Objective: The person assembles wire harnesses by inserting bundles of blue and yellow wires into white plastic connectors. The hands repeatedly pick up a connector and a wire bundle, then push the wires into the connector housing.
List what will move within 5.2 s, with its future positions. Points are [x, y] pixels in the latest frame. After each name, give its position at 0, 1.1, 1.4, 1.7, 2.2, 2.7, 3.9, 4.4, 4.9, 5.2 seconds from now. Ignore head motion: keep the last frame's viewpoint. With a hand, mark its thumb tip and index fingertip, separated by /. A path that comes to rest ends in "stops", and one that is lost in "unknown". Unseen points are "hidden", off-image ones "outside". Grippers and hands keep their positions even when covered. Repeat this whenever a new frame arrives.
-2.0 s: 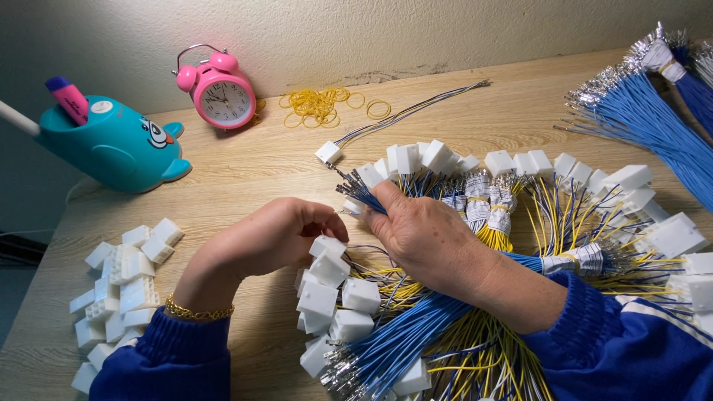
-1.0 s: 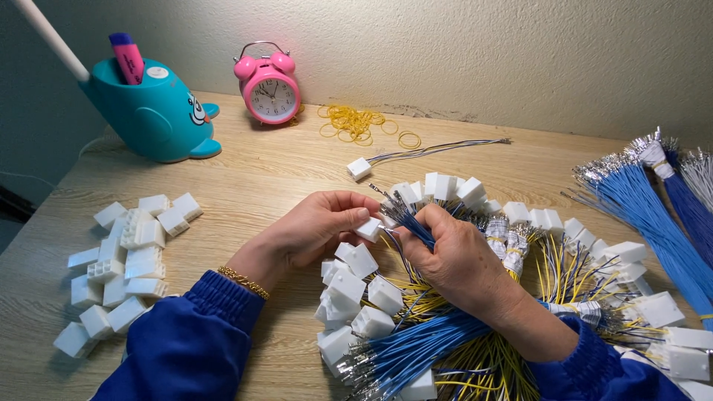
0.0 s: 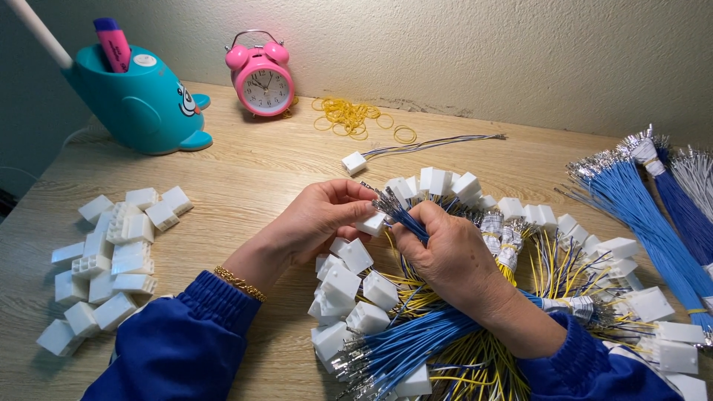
bundle of blue wires with metal terminals: [408, 221] [406, 202] [408, 204] [420, 201] [432, 197] [412, 226] [411, 212] stops
white plastic wired connector: [372, 223] [384, 212] [386, 213] [386, 214] [388, 207] hidden hidden hidden hidden hidden
white plastic wired connector: hidden hidden hidden hidden hidden hidden hidden [366, 246] [361, 244] [373, 227]
left hand: [375, 213]/[375, 205] [376, 214]/[377, 202] [383, 210]/[384, 197] [384, 209]/[384, 199] [380, 202]/[380, 197] [406, 187]/[399, 179] [366, 257]/[378, 262] [362, 239]/[377, 242] [345, 240]/[372, 241] [369, 223]/[383, 213]
right hand: [395, 229]/[406, 238] [397, 212]/[400, 219] [399, 214]/[401, 218] [406, 212]/[407, 222] [410, 209]/[415, 225] [398, 239]/[400, 248] [408, 220]/[406, 230] [409, 221]/[405, 230] [406, 223]/[405, 230] [403, 225]/[406, 233]

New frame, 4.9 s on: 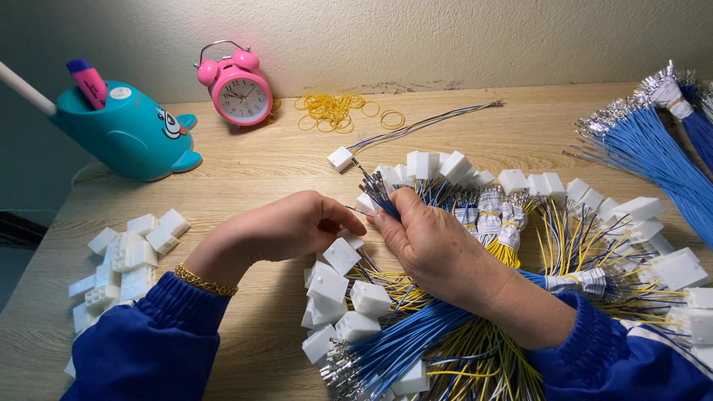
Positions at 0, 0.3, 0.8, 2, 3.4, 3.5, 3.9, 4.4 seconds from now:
bundle of blue wires with metal terminals: [385, 203] [387, 206] [390, 216] [387, 218] [381, 213] [382, 204] [386, 191] [386, 195]
white plastic wired connector: [350, 239] [357, 221] [357, 225] [357, 228] [360, 223] [360, 214] [369, 192] [367, 209]
left hand: [332, 238]/[361, 236] [352, 218]/[366, 205] [352, 219]/[365, 214] [356, 219]/[362, 216] [361, 220]/[360, 211] [364, 220]/[359, 207] [362, 209]/[366, 200] [359, 201]/[364, 193]
right hand: [383, 215]/[386, 221] [380, 217]/[387, 225] [379, 229]/[389, 236] [380, 236]/[391, 235] [375, 226]/[379, 232] [377, 219]/[382, 229] [374, 210]/[380, 216] [370, 207]/[377, 220]

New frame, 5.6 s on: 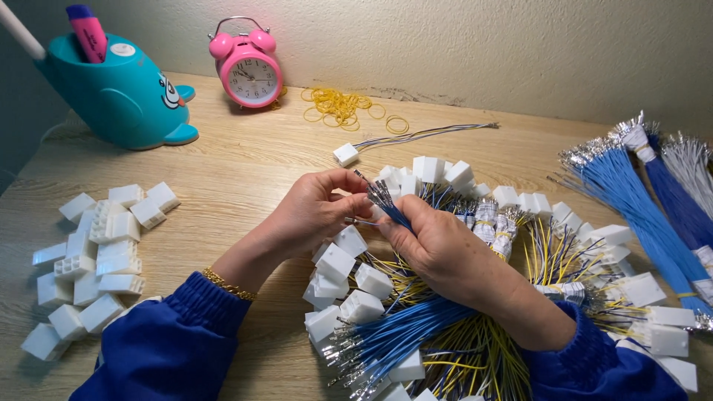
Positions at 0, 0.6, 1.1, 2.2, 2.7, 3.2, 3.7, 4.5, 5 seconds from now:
bundle of blue wires with metal terminals: [392, 209] [400, 208] [406, 199] [404, 206] [411, 206] [407, 205] [404, 206] [402, 207] [401, 201]
white plastic wired connector: hidden hidden [360, 241] [355, 216] [356, 217] [356, 217] [357, 218] [360, 216] [361, 213]
left hand: [373, 207]/[373, 197] [363, 234]/[363, 248] [371, 252]/[367, 268] [360, 232]/[363, 206] stops
right hand: [388, 221]/[390, 233] [398, 214]/[395, 229] [404, 208]/[402, 219] [398, 221]/[403, 228] [395, 222]/[400, 226] [396, 220]/[400, 230] [396, 221]/[403, 230] [393, 218]/[403, 230] [389, 213]/[397, 226]

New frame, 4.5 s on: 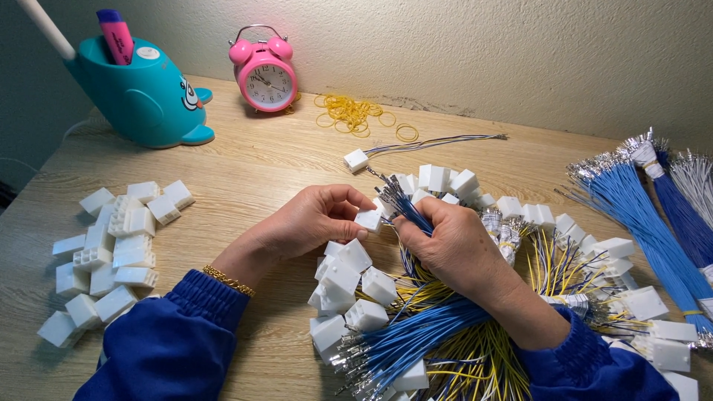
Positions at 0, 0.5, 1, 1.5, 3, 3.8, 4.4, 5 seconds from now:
bundle of blue wires with metal terminals: [410, 212] [410, 206] [405, 208] [396, 213] [395, 202] [419, 219] [411, 213] [417, 201]
white plastic wired connector: [369, 219] [370, 216] [369, 219] [370, 219] [382, 206] [387, 207] hidden hidden
left hand: [366, 236]/[370, 212] [366, 231]/[372, 209] [367, 234]/[374, 211] [366, 234]/[373, 212] [377, 202]/[384, 190] [375, 200]/[389, 186] [371, 199]/[382, 175] [356, 284]/[365, 285]
right hand: [401, 222]/[410, 234] [397, 217]/[405, 230] [397, 219]/[402, 227] [387, 224]/[391, 231] [355, 206]/[367, 214] [398, 225]/[399, 239] [404, 219]/[399, 236] [405, 211]/[412, 221]

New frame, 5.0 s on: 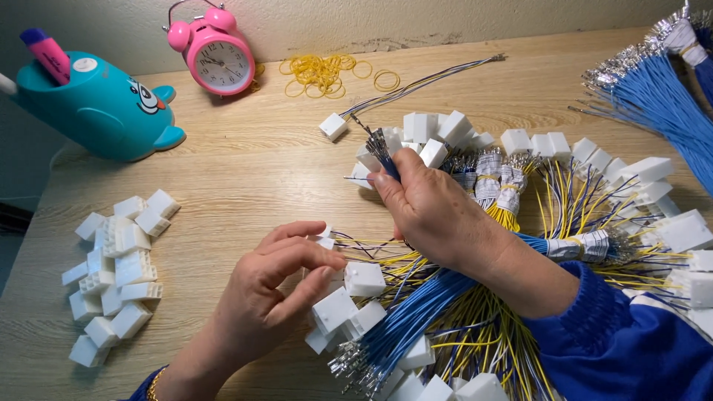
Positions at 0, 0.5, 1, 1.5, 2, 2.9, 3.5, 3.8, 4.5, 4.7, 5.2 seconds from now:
bundle of blue wires with metal terminals: [388, 163] [383, 173] [381, 174] [383, 172] [378, 182] [378, 190] [376, 188] [373, 188] [369, 167] [362, 176] [376, 175]
white plastic wired connector: [323, 238] [323, 238] [321, 240] [314, 201] [289, 211] [288, 210] [299, 208] [299, 208] [287, 189] [288, 196] [294, 193]
left hand: [327, 270]/[340, 268] [321, 238]/[338, 203] [314, 225]/[350, 217] [328, 206]/[342, 179] [322, 194]/[338, 179] [324, 193]/[341, 182] [336, 193]/[348, 181] [339, 195]/[349, 182] [335, 182]/[339, 162] [343, 182]/[345, 168] [341, 185]/[345, 181]
right hand: [374, 177]/[387, 186] [370, 185]/[390, 194] [376, 180]/[381, 193] [372, 182]/[375, 198] [363, 202]/[364, 207] [366, 199]/[377, 206] [361, 198]/[371, 203] [362, 200]/[368, 205] [359, 182]/[368, 190] [350, 194]/[362, 199] [368, 197]/[372, 200]

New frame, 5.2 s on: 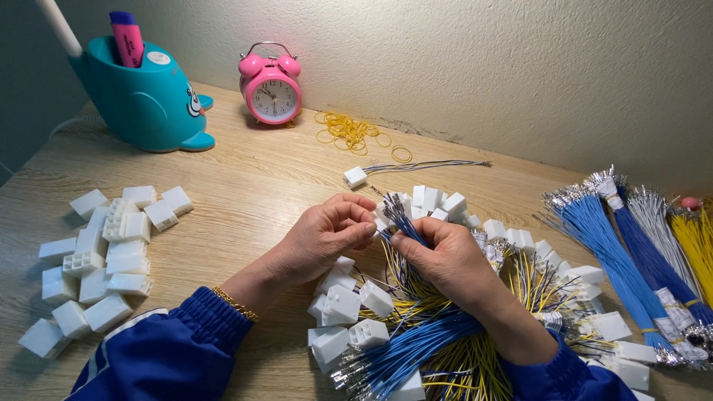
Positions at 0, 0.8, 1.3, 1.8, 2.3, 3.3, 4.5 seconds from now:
bundle of blue wires with metal terminals: [407, 227] [410, 229] [399, 238] [404, 237] [401, 251] [402, 249] [394, 232]
white plastic wired connector: [342, 265] [342, 265] [342, 265] [342, 266] [353, 245] [363, 247] [375, 234]
left hand: [375, 228]/[375, 225] [375, 233]/[379, 222] [364, 216]/[382, 206] [340, 270]/[362, 250] [350, 243]/[370, 224] [360, 245]/[373, 216] [373, 236]/[377, 222]
right hand: [397, 244]/[397, 247] [405, 241]/[404, 250] [401, 249]/[397, 257] [403, 245]/[401, 253] [399, 262]/[401, 265] [394, 256]/[397, 258] [390, 246]/[391, 254]

